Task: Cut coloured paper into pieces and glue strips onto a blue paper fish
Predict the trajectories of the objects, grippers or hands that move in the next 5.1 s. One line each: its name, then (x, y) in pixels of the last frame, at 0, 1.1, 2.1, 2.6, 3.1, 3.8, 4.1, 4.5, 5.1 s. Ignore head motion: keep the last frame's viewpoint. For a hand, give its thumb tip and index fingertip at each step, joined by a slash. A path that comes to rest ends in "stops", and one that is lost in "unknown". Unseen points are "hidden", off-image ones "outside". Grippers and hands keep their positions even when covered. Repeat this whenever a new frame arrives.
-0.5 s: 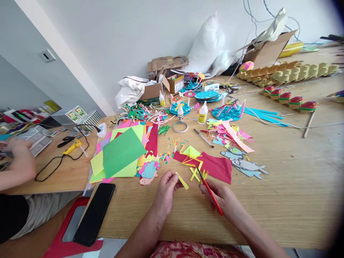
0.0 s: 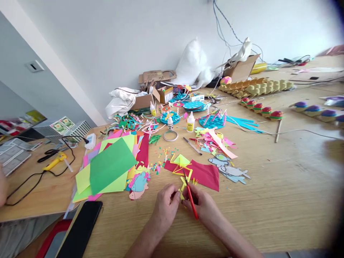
red-handled scissors: (191, 199) hidden (210, 214) (214, 214) stops
wide yellow paper strip: (181, 194) (176, 207) hidden hidden hidden hidden hidden hidden hidden
left hand: (179, 193)/(180, 200) (240, 154)/(257, 154) (167, 167)/(171, 168) (172, 161)/(175, 162) (171, 161)/(176, 158) (189, 190)/(183, 167) (185, 184)/(187, 173) (179, 181)/(186, 177) (181, 183)/(184, 179)

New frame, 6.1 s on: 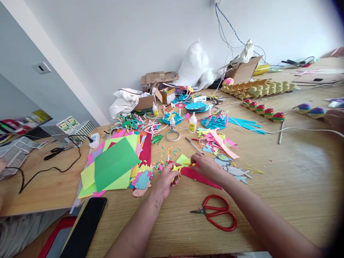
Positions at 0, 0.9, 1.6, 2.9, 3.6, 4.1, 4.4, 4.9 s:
red paper sheet: (197, 176) (197, 176) (197, 176) (197, 176) (197, 176) (197, 176) (197, 176) (194, 168)
bunch of yellow paper strips: (177, 171) (171, 177) (176, 177) (157, 137) stops
short yellow paper strip: hidden (187, 165) hidden (200, 164) (200, 163) (198, 163) (194, 153) (160, 136)
left hand: (181, 173)/(182, 166) (176, 173)/(175, 167) (181, 168)/(178, 167) (159, 131)/(157, 130) (166, 132)/(168, 132) (199, 166)/(200, 163) (190, 153)/(192, 155) (162, 139)/(163, 134)
right hand: (193, 166)/(192, 165) (191, 162)/(191, 164) (193, 162)/(192, 165) (200, 155)/(199, 159) (204, 163)/(199, 162) (204, 160)/(201, 163) (200, 154)/(198, 154) (203, 166)/(202, 161)

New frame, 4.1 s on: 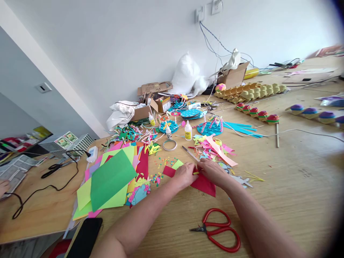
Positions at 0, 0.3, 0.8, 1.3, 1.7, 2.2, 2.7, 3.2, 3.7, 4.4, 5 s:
red paper sheet: (199, 183) (199, 183) (192, 179) (194, 177) (189, 173) (177, 186) (173, 184) (176, 182) (174, 183) (171, 193) (172, 193)
short yellow paper strip: (196, 173) (191, 163) (156, 146) hidden hidden hidden hidden hidden hidden hidden hidden
left hand: (197, 176)/(197, 173) (186, 163)/(188, 165) (158, 150)/(159, 144) (173, 167)/(174, 169) (174, 174)/(163, 158) (169, 180)/(167, 170) (165, 178)/(169, 180) (168, 171)/(172, 167) (173, 179)/(174, 175) (169, 190)/(164, 173) (169, 192)/(163, 171)
right hand: (202, 170)/(199, 173) (197, 164)/(195, 163) (202, 175)/(200, 171) (200, 173)/(205, 173) (194, 169)/(199, 169) (182, 182)/(187, 184) (179, 182)/(178, 180) (178, 180)/(174, 174) (175, 186)/(173, 183) (185, 187)/(175, 186) (178, 187)/(178, 188)

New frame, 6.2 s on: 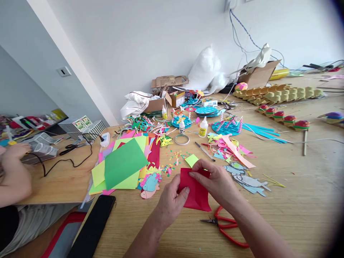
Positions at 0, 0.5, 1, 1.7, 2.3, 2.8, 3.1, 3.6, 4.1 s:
red paper sheet: (195, 189) (192, 189) (192, 189) (170, 160) (185, 160) (183, 161) (181, 161) (183, 164) (188, 167)
left hand: (189, 187)/(190, 187) (186, 179)/(187, 186) (186, 179)/(188, 185) (164, 159)/(166, 159) (175, 158)/(177, 159) (171, 158)/(175, 157) (169, 159)/(172, 160) (173, 163)/(168, 171) (176, 163)/(173, 172)
right hand: (191, 172)/(194, 176) (190, 173)/(190, 175) (189, 173)/(190, 173) (193, 187)/(192, 185) (181, 177)/(182, 183) (182, 178)/(184, 183) (187, 175)/(189, 179) (194, 172)/(195, 178) (190, 178)/(189, 184)

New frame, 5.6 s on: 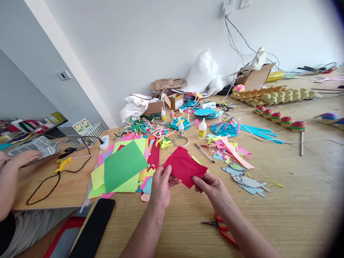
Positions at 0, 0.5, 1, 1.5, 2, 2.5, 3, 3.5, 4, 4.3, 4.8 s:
red paper sheet: (185, 166) (184, 167) (183, 171) (182, 168) (183, 167) (190, 176) (199, 177) (194, 176) (196, 178) (196, 175) (195, 187)
left hand: (172, 166)/(172, 168) (171, 167)/(171, 169) (170, 169)/(169, 170) (171, 167)/(170, 168) (171, 166)/(171, 168) (178, 169)/(179, 177) (187, 175)/(181, 164) (184, 176)/(183, 171) (184, 179)/(186, 171) (184, 180)/(190, 171) (187, 183)/(190, 183)
right hand: (192, 178)/(192, 183) (195, 176)/(200, 186) (199, 175)/(201, 190) (191, 180)/(193, 192) (186, 187)/(189, 196) (206, 173)/(202, 175) (196, 174)/(193, 171) (202, 180)/(209, 157) (199, 183)/(197, 168) (200, 183)/(196, 170) (200, 183)/(199, 186)

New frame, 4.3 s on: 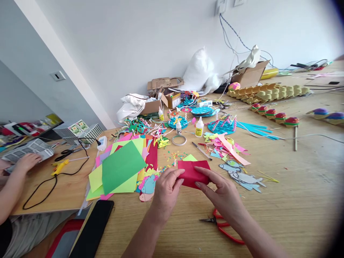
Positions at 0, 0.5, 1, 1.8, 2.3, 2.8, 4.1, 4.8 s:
red paper sheet: (193, 173) (193, 185) (195, 188) (192, 182) (190, 185) (189, 184) (179, 175) (188, 186)
left hand: (182, 178)/(187, 170) (184, 181)/(187, 182) (187, 179)/(189, 182) (184, 178)/(182, 174) (183, 178)/(185, 182) (184, 177)/(183, 187) (171, 167)/(170, 176) (182, 176)/(177, 185)
right hand: (197, 181)/(193, 168) (197, 181)/(196, 184) (194, 183)/(190, 181) (197, 179)/(197, 178) (194, 175)/(194, 182) (193, 175)/(196, 182) (188, 184)/(191, 194) (193, 170)/(197, 181)

